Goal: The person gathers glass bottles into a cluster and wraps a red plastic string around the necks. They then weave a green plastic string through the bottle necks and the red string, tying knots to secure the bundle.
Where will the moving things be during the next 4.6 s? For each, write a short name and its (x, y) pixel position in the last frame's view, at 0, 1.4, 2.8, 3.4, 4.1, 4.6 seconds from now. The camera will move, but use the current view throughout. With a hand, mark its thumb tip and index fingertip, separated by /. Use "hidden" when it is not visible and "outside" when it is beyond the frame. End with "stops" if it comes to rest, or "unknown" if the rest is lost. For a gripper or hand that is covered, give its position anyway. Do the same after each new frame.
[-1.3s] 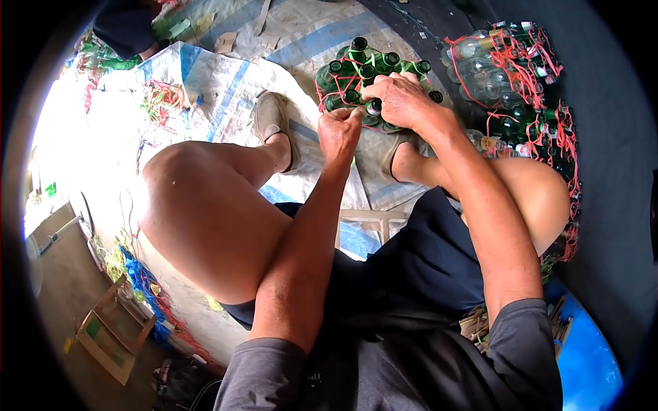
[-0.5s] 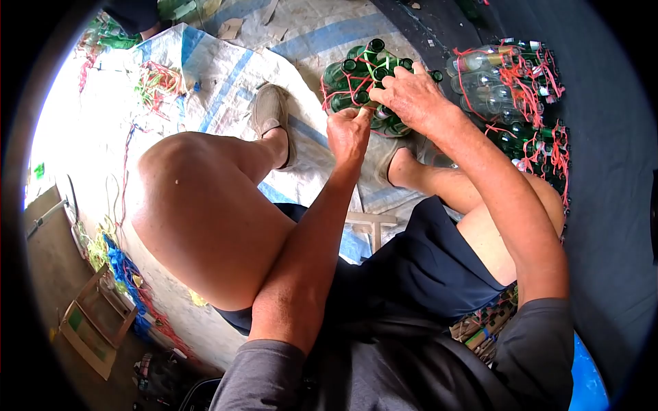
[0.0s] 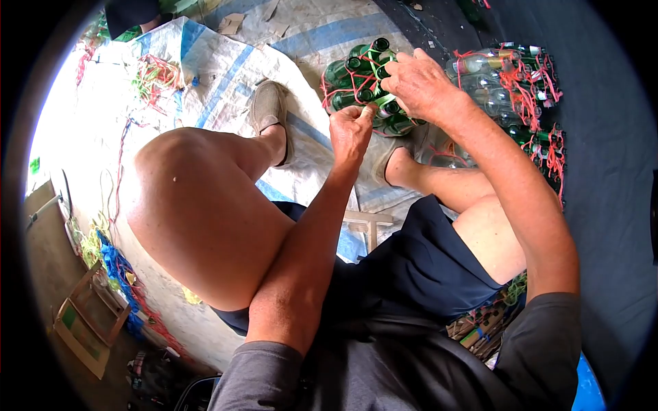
bundle of green glass bottles: (372, 86) (381, 84) (382, 88) (378, 85) (387, 88) (387, 88)
green plastic string: (378, 95) (387, 83) (384, 84) (379, 87) (381, 110) (383, 108)
left hand: (373, 105)/(371, 117) (374, 104)/(376, 121) (379, 104)/(381, 119) (372, 110)/(376, 118) (372, 126)/(378, 128) (370, 141)/(374, 144)
right hand: (400, 94)/(395, 88) (400, 58)/(405, 55) (388, 54)/(387, 52) (391, 58)/(386, 56) (399, 123)/(393, 123) (368, 123)/(367, 142)

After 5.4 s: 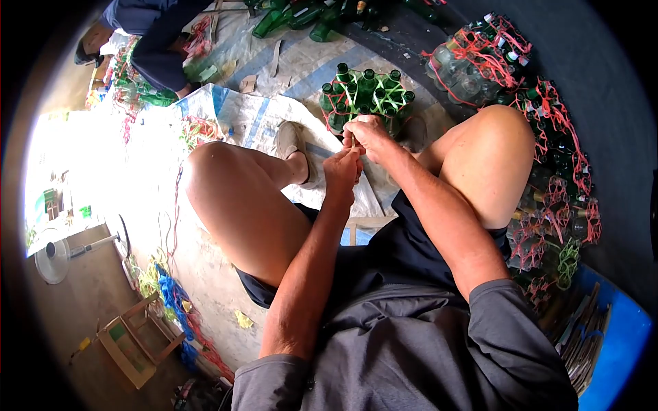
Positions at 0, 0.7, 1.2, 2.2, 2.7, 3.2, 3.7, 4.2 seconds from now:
green plastic string: (353, 109) (353, 112) (352, 109) (351, 97) (359, 98) (362, 98) (371, 96) (376, 97)
left hand: (357, 150)/(364, 153) (362, 158)/(370, 161) (367, 157)/(374, 166) (357, 143)/(355, 141) (345, 120)/(334, 101) (349, 121)/(337, 101) (348, 122)/(336, 103) (366, 130)/(363, 126)
right hand: (344, 127)/(343, 132) (347, 129)/(349, 130) (347, 125)/(347, 129) (356, 102)/(362, 107) (370, 89)/(372, 93) (372, 93)/(378, 95) (381, 95)/(384, 96) (381, 109)/(385, 112)

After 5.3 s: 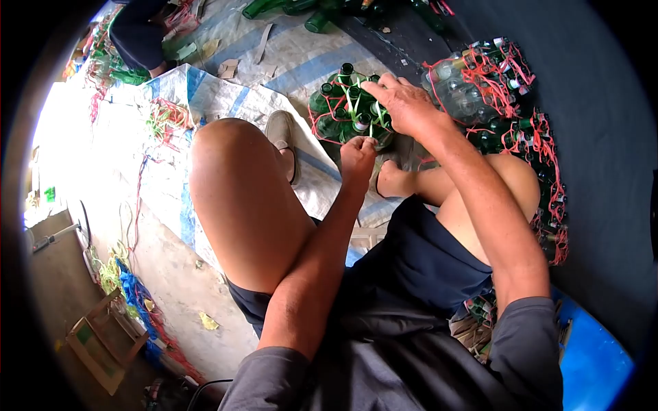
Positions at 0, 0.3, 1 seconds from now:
right hand: (397, 111)/(366, 86) (370, 98)/(339, 91) (366, 98)/(336, 94)

